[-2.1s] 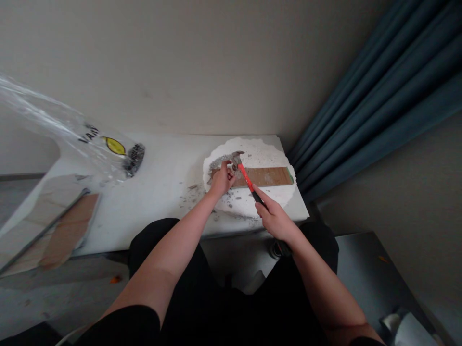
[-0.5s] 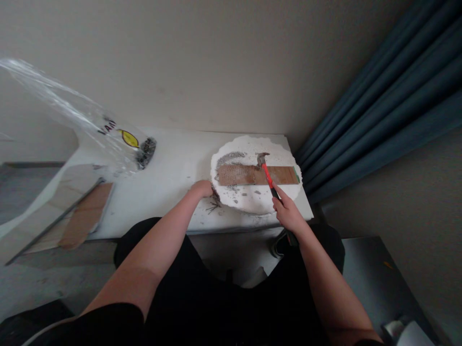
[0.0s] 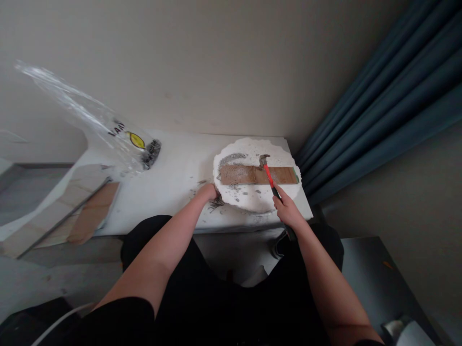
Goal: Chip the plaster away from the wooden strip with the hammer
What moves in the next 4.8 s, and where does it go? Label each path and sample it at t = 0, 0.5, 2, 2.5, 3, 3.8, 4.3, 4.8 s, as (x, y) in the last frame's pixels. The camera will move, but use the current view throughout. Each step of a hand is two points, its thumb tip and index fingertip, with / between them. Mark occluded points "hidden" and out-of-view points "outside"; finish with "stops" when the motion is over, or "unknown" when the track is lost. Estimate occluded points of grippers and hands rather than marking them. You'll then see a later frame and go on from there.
claw hammer with red and black handle: hidden hidden (269, 180) (264, 175) (263, 174) (261, 173) (262, 176) (261, 177)

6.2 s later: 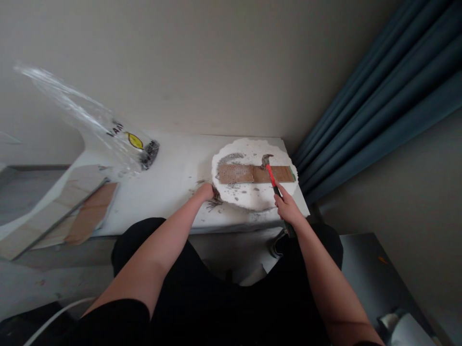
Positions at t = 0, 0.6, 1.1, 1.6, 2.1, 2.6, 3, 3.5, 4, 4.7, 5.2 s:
left hand: (216, 196)/(215, 195) (220, 196)/(217, 194) (211, 170)/(211, 167) (238, 164)/(239, 162) (242, 164)/(239, 160) (244, 167)/(242, 167) (244, 169)/(244, 169) (243, 170)/(244, 170) (243, 170)/(244, 168) (243, 171)/(246, 169) (244, 172)/(245, 162)

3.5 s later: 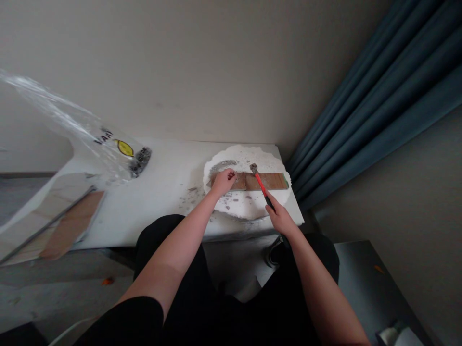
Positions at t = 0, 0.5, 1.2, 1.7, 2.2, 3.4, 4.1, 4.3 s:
claw hammer with red and black handle: (262, 187) (262, 187) (262, 187) (263, 184) hidden hidden (248, 187) (252, 184)
left hand: (235, 178)/(236, 178) (235, 178)/(236, 176) (236, 178)/(238, 176) (236, 179)/(237, 169) (237, 179)/(237, 167) (237, 180)/(237, 165) (238, 181)/(234, 164) (233, 179)/(231, 162)

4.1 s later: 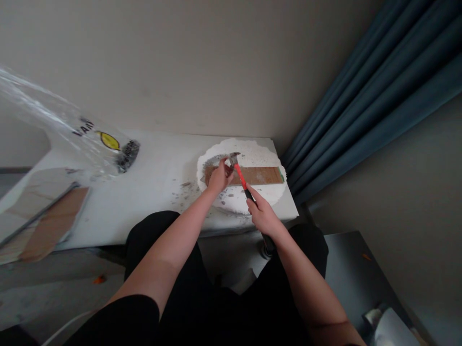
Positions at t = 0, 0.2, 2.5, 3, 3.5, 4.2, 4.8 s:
claw hammer with red and black handle: (243, 182) (247, 178) hidden hidden (261, 182) (260, 182) (251, 174)
left hand: (232, 175)/(229, 158) (228, 173)/(225, 156) (215, 174)/(216, 174) (230, 170)/(231, 169) (233, 172)/(234, 171) (233, 173)/(234, 171) (234, 173)/(232, 166)

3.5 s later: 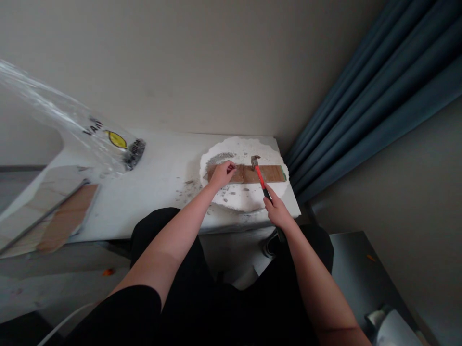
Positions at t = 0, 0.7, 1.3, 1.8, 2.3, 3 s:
claw hammer with red and black handle: (262, 181) (261, 180) (252, 172) (249, 175) stops
right hand: (264, 199)/(264, 184) (264, 199)/(263, 184) (255, 193)/(253, 176) (252, 195)/(250, 179) (252, 193)/(251, 177) (253, 198)/(250, 182)

